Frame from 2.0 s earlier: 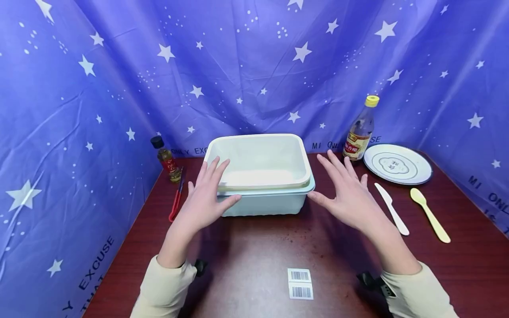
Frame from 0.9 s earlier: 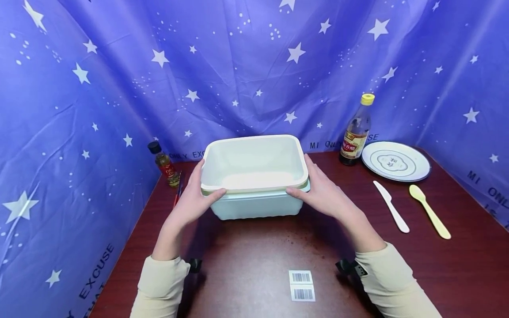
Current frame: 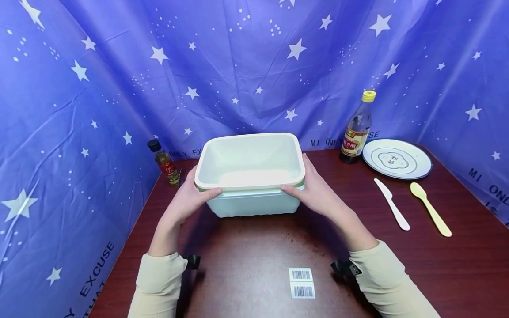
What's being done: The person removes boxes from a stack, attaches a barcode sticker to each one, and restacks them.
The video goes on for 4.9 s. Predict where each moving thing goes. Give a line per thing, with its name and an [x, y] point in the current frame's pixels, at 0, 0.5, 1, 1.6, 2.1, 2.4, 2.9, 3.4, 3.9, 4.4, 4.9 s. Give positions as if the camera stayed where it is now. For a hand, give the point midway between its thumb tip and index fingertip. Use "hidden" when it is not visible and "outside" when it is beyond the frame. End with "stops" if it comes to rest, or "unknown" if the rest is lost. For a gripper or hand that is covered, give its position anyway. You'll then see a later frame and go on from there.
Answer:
white plastic tub: [251, 164] [246, 161] [244, 154] [245, 143] [262, 138] [284, 134] [327, 134] [356, 136] [382, 135] [384, 143] [352, 149]
light blue plastic tub: [253, 201] [249, 200] [250, 198] [250, 198] [250, 198] [250, 198] [250, 198] [250, 198] [250, 198] [250, 179] [233, 179]
left hand: [220, 174] [210, 169] [206, 164] [200, 158] [209, 154] [228, 152] [266, 151] [292, 149] [317, 147] [319, 152] [294, 153]
right hand: [291, 168] [290, 165] [293, 159] [301, 153] [320, 151] [344, 151] [386, 150] [417, 148] [448, 149] [442, 152] [404, 152]

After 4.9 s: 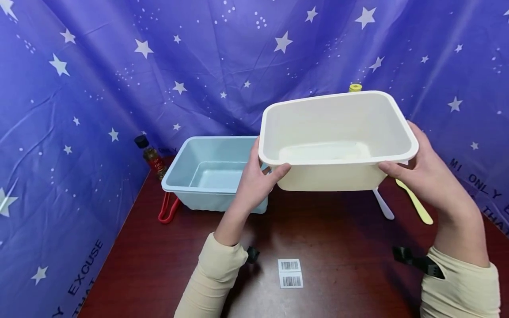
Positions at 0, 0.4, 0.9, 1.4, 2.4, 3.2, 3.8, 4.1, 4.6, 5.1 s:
white plastic tub: [336, 141] [327, 141] [326, 147] [327, 164] stops
barcode sticker: [289, 265] [289, 265] [289, 265] [289, 265] [289, 265] [289, 265] [289, 265] [289, 265] [287, 252] [283, 225]
barcode sticker: [291, 281] [291, 281] [291, 281] [291, 281] [291, 281] [291, 281] [291, 281] [291, 281] [288, 268] [284, 238]
pale blue sticker backing sheet: [290, 273] [290, 273] [290, 273] [290, 273] [290, 273] [290, 273] [290, 273] [290, 273] [288, 260] [283, 232]
left hand: [280, 146] [275, 146] [280, 148] [287, 166] [285, 160] [270, 191] [279, 237] [279, 260] [282, 254] [281, 230]
right hand: [387, 144] [376, 143] [371, 148] [372, 167] [391, 154] [323, 195] [302, 247] [304, 256] [297, 253] [294, 236]

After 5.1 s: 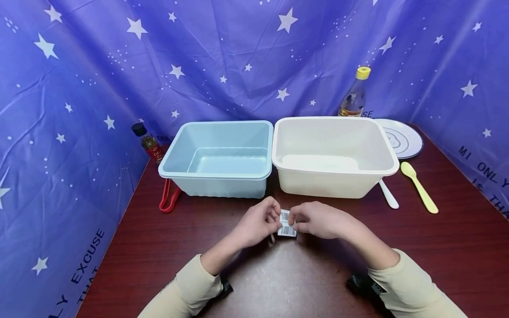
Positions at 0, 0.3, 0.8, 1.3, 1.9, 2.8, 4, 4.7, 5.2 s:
barcode sticker: [285, 216] [285, 212] [285, 211] [293, 213] [299, 221] [296, 209] [311, 195] [313, 184] [313, 182]
barcode sticker: [287, 230] [287, 222] [286, 224] [288, 226] [278, 240] stops
pale blue sticker backing sheet: [286, 223] [285, 218] [286, 220] [288, 219] [279, 233] stops
left hand: [283, 221] [284, 214] [287, 216] [283, 217] [273, 225] [291, 217] [306, 200] [309, 193] [305, 195]
right hand: [297, 228] [292, 218] [289, 217] [300, 217] [316, 218] [311, 212] [327, 201] [326, 193] [326, 198]

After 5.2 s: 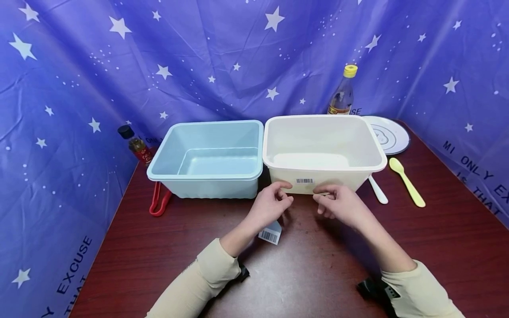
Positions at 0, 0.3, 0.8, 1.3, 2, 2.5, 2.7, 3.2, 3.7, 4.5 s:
barcode sticker: [269, 236] [269, 236] [269, 236] [269, 236] [268, 232] [271, 211] [272, 211] [279, 212] [289, 213] [278, 205]
pale blue sticker backing sheet: [271, 231] [271, 231] [271, 231] [271, 231] [270, 226] [272, 202] [272, 203] [269, 203] [267, 220] [271, 236]
left hand: [296, 193] [290, 199] [270, 207] [262, 213] [266, 221] [272, 207] [273, 207] [267, 205] [262, 219] [271, 206]
right hand: [317, 196] [306, 208] [287, 213] [284, 215] [282, 218] [276, 218] [277, 218] [289, 214] [306, 215] [293, 208]

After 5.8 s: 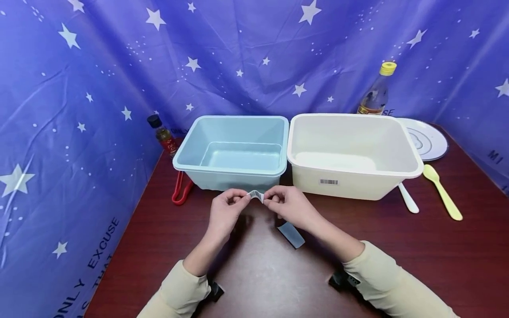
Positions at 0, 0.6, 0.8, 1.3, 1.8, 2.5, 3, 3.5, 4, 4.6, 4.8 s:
white plastic tub: [352, 155] [352, 155] [352, 155] [352, 155] [352, 155] [352, 155] [352, 155] [352, 155] [352, 155] [371, 160] [371, 160]
barcode sticker: [328, 182] [328, 182] [328, 182] [328, 182] [328, 182] [328, 182] [328, 182] [328, 182] [328, 182] [348, 188] [348, 188]
barcode sticker: [255, 195] [242, 187] [242, 185] stops
left hand: [253, 197] [240, 190] [239, 188] [239, 191] [263, 201] [301, 188] [307, 162] [301, 154] [302, 162] [317, 167] [320, 167]
right hand: [267, 204] [249, 197] [252, 194] [257, 205] [279, 206] [321, 183] [368, 157] [409, 146] [415, 170] [424, 176] [422, 177]

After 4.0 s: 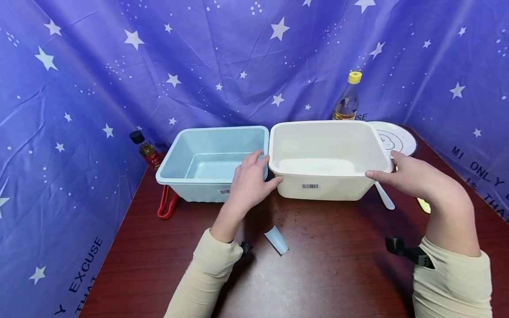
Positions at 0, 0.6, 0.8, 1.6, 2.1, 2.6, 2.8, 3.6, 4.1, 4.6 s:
white plastic tub: [328, 159] [345, 162] [345, 162] [351, 142] [334, 123] [306, 115] [286, 114] [229, 118] [206, 124] [208, 134]
barcode sticker: [310, 186] [327, 190] [327, 190] [330, 173] [306, 164] [280, 160] [264, 159] [215, 159] [191, 162] [194, 167]
left hand: [280, 167] [295, 171] [298, 171] [297, 145] [271, 133] [238, 128] [221, 128] [170, 132] [147, 136] [154, 143]
right hand: [383, 169] [391, 173] [390, 175] [401, 150] [390, 132] [364, 124] [344, 123] [290, 118] [264, 125] [264, 132]

